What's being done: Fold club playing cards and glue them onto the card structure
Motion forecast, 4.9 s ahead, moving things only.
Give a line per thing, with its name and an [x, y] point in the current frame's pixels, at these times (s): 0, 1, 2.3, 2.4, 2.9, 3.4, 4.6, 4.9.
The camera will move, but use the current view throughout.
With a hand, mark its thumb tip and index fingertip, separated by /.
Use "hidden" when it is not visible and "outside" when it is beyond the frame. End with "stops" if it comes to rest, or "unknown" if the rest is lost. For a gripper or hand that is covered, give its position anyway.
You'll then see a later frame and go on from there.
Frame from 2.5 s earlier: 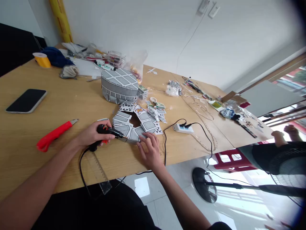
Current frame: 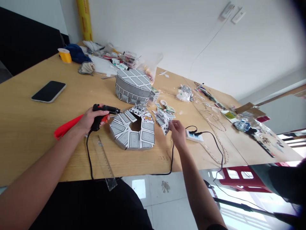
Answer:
black hot glue gun: [102, 111] [111, 112] [145, 41] [142, 34] [129, 41] [126, 41] [116, 95] [117, 97]
seven of clubs playing card: [165, 127] [142, 102] [160, 89] [161, 89] [163, 88] [163, 90] [155, 84] [150, 87]
left hand: [111, 113]/[105, 111] [114, 108]/[109, 109] [134, 68]/[126, 56] [137, 60]/[125, 48] [132, 55]/[123, 56] [133, 57]/[119, 54] [128, 92]/[120, 94] unknown
right hand: [170, 121]/[169, 124] [141, 92]/[140, 90] [161, 81]/[162, 81] [162, 80]/[163, 81] [167, 77]/[167, 81] [172, 76]/[165, 82] [161, 81]/[160, 81] [154, 85]/[154, 83]

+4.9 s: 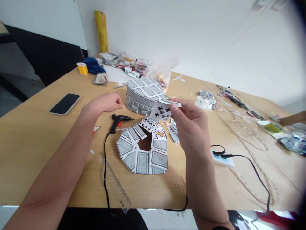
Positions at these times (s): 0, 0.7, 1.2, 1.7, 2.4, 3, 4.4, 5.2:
seven of clubs playing card: [163, 110] [154, 113] [151, 114] [149, 121] [155, 112] [157, 112] [159, 110] [165, 109]
right hand: [169, 104]/[168, 100] [158, 111]/[160, 103] [157, 111]/[159, 107] [160, 109]/[162, 103] [161, 111]/[166, 100] [162, 110]/[167, 103] [163, 110]/[165, 103] [161, 115]/[166, 98]

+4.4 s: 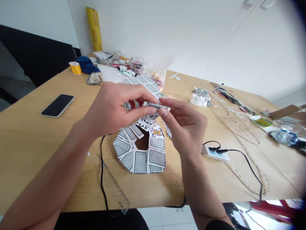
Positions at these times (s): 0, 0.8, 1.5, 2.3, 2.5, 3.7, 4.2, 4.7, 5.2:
seven of clubs playing card: [154, 109] [160, 108] [158, 102] [155, 108] [159, 105] [153, 110] [152, 105] [155, 108] [156, 109]
left hand: [159, 110]/[160, 109] [154, 116]/[163, 105] [156, 108]/[160, 98] [158, 106]/[157, 110] [159, 108]/[157, 110] [156, 103]/[161, 105] [150, 96]/[155, 92] [154, 99]/[162, 98] [156, 104]/[160, 99]
right hand: [159, 109]/[160, 101] [156, 114]/[160, 97] [163, 109]/[170, 98] [162, 107]/[166, 104] [166, 106]/[168, 105] [161, 110]/[165, 104] [178, 101]/[176, 103] [168, 109]/[167, 100] [168, 109]/[169, 104]

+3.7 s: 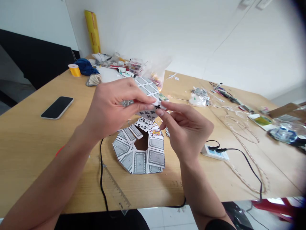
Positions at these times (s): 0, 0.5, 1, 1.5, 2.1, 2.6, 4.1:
seven of clubs playing card: [151, 111] [149, 105] [153, 108] [153, 110] [156, 110] [153, 112] [156, 113]
left hand: [153, 103]/[157, 106] [148, 97]/[152, 93] [151, 100]/[159, 98] [154, 105]/[157, 100] [155, 106]/[156, 109] [150, 104]/[155, 106] [145, 108]/[144, 110]
right hand: [158, 110]/[162, 105] [174, 102]/[173, 103] [165, 109]/[164, 101] [165, 110]/[165, 104] [159, 110]/[174, 105] [163, 109]/[176, 102] [161, 109]/[160, 108]

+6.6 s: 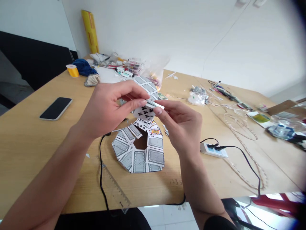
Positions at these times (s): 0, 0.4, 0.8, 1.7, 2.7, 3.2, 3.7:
seven of clubs playing card: [148, 109] [149, 107] [152, 106] [153, 104] [158, 89] [155, 103] [149, 109]
left hand: [145, 100]/[148, 100] [149, 104]/[150, 102] [151, 107]/[154, 104] [152, 105]/[157, 101] [152, 106]/[153, 100] [149, 102]/[157, 103] [151, 101]/[154, 104]
right hand: [153, 108]/[155, 102] [153, 109]/[155, 102] [153, 109]/[156, 104] [157, 108]/[160, 98] [157, 109]/[162, 102] [157, 106]/[161, 95] [156, 107]/[157, 102]

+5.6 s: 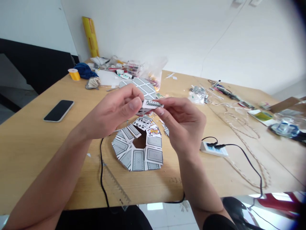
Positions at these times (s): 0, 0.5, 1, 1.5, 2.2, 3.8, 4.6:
seven of clubs playing card: [150, 105] [126, 111] [99, 130] [101, 130] [108, 130] [158, 104] [151, 121]
left hand: [144, 102]/[146, 107] [118, 113]/[120, 111] [104, 129]/[100, 125] [106, 131]/[102, 127] [106, 130]/[104, 129] [154, 103]/[139, 117] [147, 106]/[147, 104]
right hand: [154, 110]/[160, 104] [177, 106]/[176, 104] [185, 107]/[189, 102] [165, 119]/[164, 117] [170, 127]/[168, 123] [171, 122]/[171, 117] [155, 106]/[160, 100]

